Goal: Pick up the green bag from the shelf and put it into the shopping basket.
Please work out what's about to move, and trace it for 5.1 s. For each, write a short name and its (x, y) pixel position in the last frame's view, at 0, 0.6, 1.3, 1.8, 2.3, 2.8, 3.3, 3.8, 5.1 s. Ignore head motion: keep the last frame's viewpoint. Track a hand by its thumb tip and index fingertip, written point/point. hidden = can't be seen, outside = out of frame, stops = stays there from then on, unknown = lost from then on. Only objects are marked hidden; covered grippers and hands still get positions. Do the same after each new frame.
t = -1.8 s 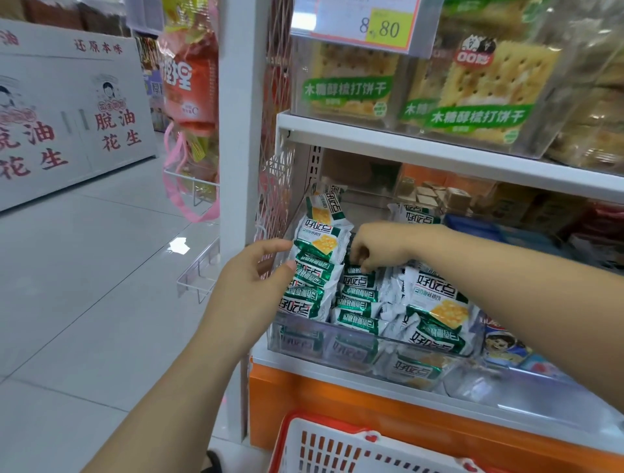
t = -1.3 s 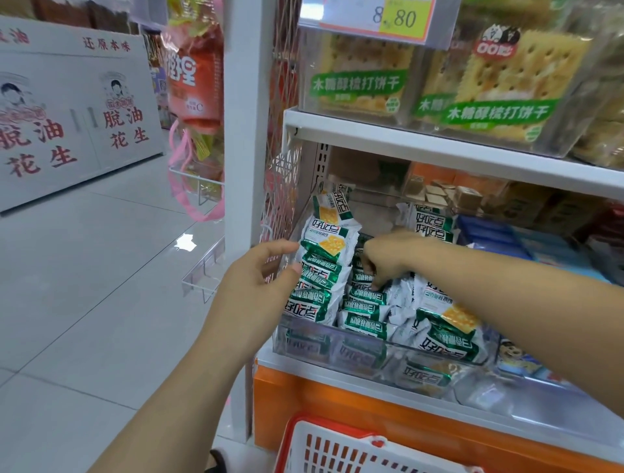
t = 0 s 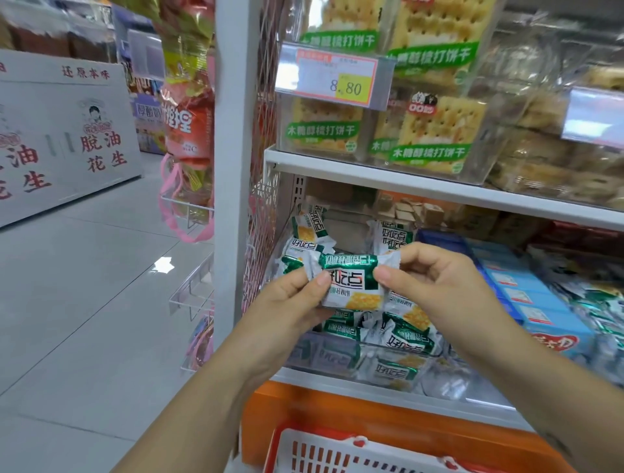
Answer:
green and white biscuit packet: (351, 281) (343, 274) (344, 277) (352, 289) (359, 289) (358, 280) (357, 250) (343, 282) (345, 279)
left hand: (329, 280)/(347, 281) (320, 277)/(331, 274) (309, 280)/(315, 276) (330, 282)/(316, 245) (338, 284)/(339, 259) (337, 274)/(340, 263) (299, 261)/(300, 244) (284, 269)/(285, 252) (285, 269)/(287, 252)
right hand: (375, 270)/(378, 280) (362, 280)/(361, 270) (375, 260)/(377, 289) (373, 267)/(377, 256) (387, 262)/(387, 261) (357, 281)/(355, 272) (363, 250)/(351, 238) (347, 280)/(337, 271) (341, 272)/(336, 270)

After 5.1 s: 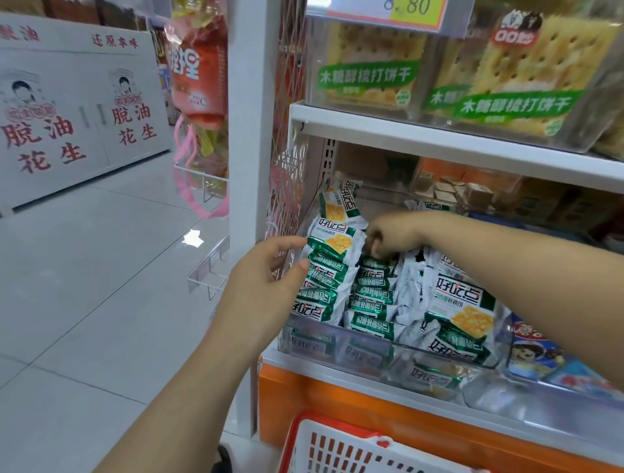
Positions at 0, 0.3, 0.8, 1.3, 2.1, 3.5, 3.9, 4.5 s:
green and white biscuit packet: hidden hidden (380, 247) (396, 220) (409, 276) (409, 289) (406, 278) (403, 293)
left hand: (310, 254)/(313, 234) (307, 255)/(312, 236) (309, 256)/(313, 235) (312, 259)/(319, 239) (398, 289)/(390, 251) (391, 257)/(381, 269) (385, 287)/(386, 242) (377, 261)/(378, 271)
right hand: (373, 258)/(367, 256) (379, 275)/(385, 261) (393, 219)/(392, 230) (426, 204)/(412, 205) (448, 263)/(466, 275) (443, 268)/(450, 297) (442, 274)/(455, 281) (393, 303)/(397, 283)

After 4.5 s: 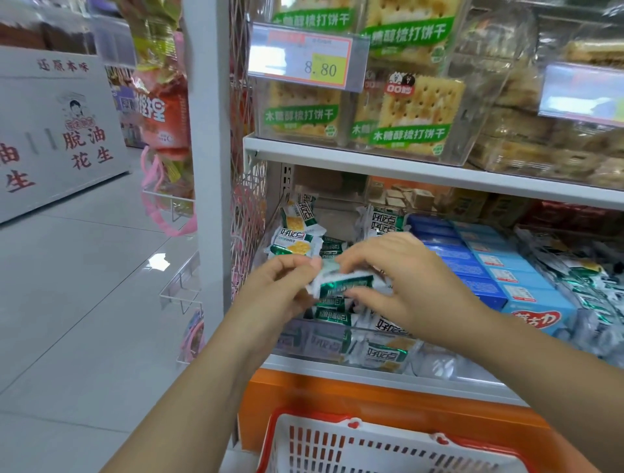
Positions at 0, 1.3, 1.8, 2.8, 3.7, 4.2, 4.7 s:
green and white biscuit packet: (344, 281) (335, 262) (332, 261) hidden hidden hidden hidden
green and white biscuit packet: hidden hidden hidden hidden (342, 252) (353, 279) (357, 275)
left hand: (322, 257)/(325, 265) (271, 253)/(273, 233) (273, 254)/(278, 236) (271, 255)/(276, 235) (333, 274)/(324, 234) (337, 283)/(342, 258) (320, 254)/(329, 264)
right hand: (336, 289)/(337, 273) (329, 264)/(329, 248) (332, 254)/(328, 249) (344, 263)/(344, 254) (365, 235)/(354, 231) (371, 275)/(385, 272) (383, 265)/(375, 264)

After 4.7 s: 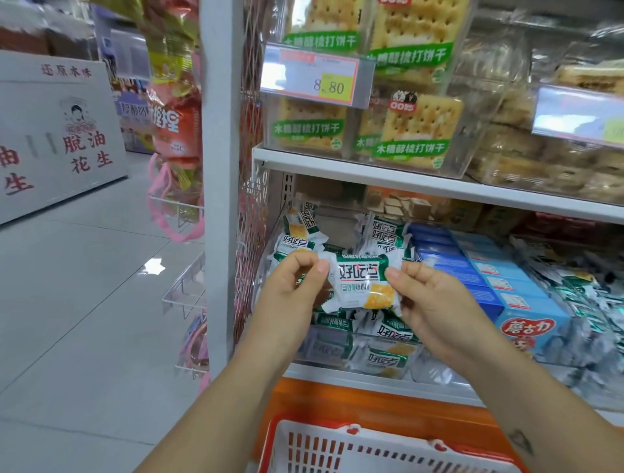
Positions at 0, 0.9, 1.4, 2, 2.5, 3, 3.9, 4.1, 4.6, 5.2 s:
green and white biscuit packet: (361, 282) (356, 290) (354, 282) (362, 280) (356, 292) (355, 288) (334, 258) (336, 267) (334, 261) hidden
left hand: (324, 260)/(334, 270) (326, 279)/(320, 289) (322, 274)/(322, 268) (347, 290)/(329, 262) (352, 285)/(344, 246) (354, 288)/(347, 267) (277, 264)/(278, 244) stops
right hand: (386, 272)/(378, 271) (386, 281)/(387, 282) (387, 274)/(389, 276) (377, 290)/(401, 264) (368, 277)/(381, 256) (355, 292)/(358, 273) (339, 255)/(328, 244) (333, 273)/(333, 258) (334, 262)/(335, 252) (333, 237)/(339, 237)

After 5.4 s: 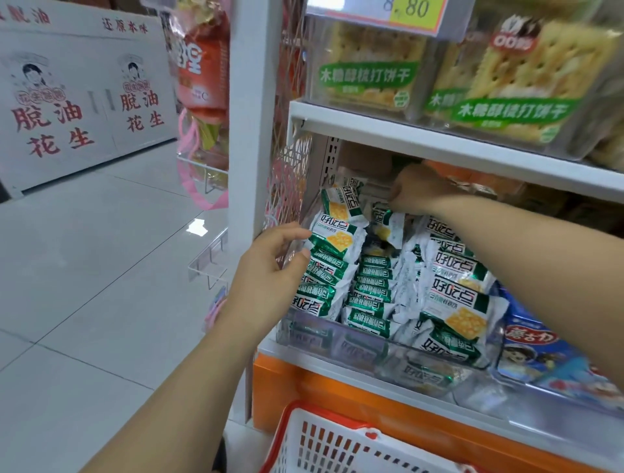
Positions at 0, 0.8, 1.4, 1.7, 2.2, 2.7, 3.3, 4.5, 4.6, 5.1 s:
green and white biscuit packet: (386, 225) (402, 286) (388, 278) (402, 275) (404, 287) (392, 283) (397, 284) (404, 252) (418, 225) (386, 230)
left hand: (308, 247)/(317, 232) (375, 272)/(385, 264) (353, 250)/(366, 246) (364, 258)/(369, 260) (364, 287)/(362, 285) (357, 239)/(371, 267) (373, 292)/(368, 254) (363, 263)/(368, 237) (343, 244)/(352, 227) (351, 224)/(355, 201)
right hand: (388, 203)/(394, 203) (419, 317)/(421, 261) (430, 286)/(433, 282) (441, 260)/(436, 274) (432, 278)/(442, 290) (448, 259)/(433, 294) (416, 300)/(428, 280) (406, 263)/(416, 239) (418, 233)/(428, 209) (388, 215)/(379, 220)

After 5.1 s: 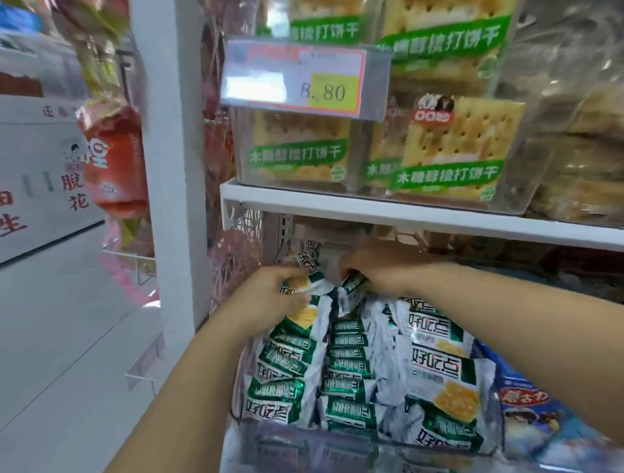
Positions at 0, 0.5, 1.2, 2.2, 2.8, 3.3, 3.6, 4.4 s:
green and white biscuit packet: (352, 292) (347, 304) (343, 298) hidden hidden hidden hidden hidden
green and white biscuit packet: hidden hidden hidden (348, 263) outside outside outside outside
left hand: (313, 293)/(313, 266) (306, 289)/(309, 260) (300, 287)/(307, 264) (310, 291)/(314, 277) outside/(470, 405) outside outside outside
right hand: (351, 276)/(343, 281) (341, 301)/(337, 287) (346, 298)/(338, 281) (352, 249)/(349, 244) (514, 451)/(522, 425) outside outside outside

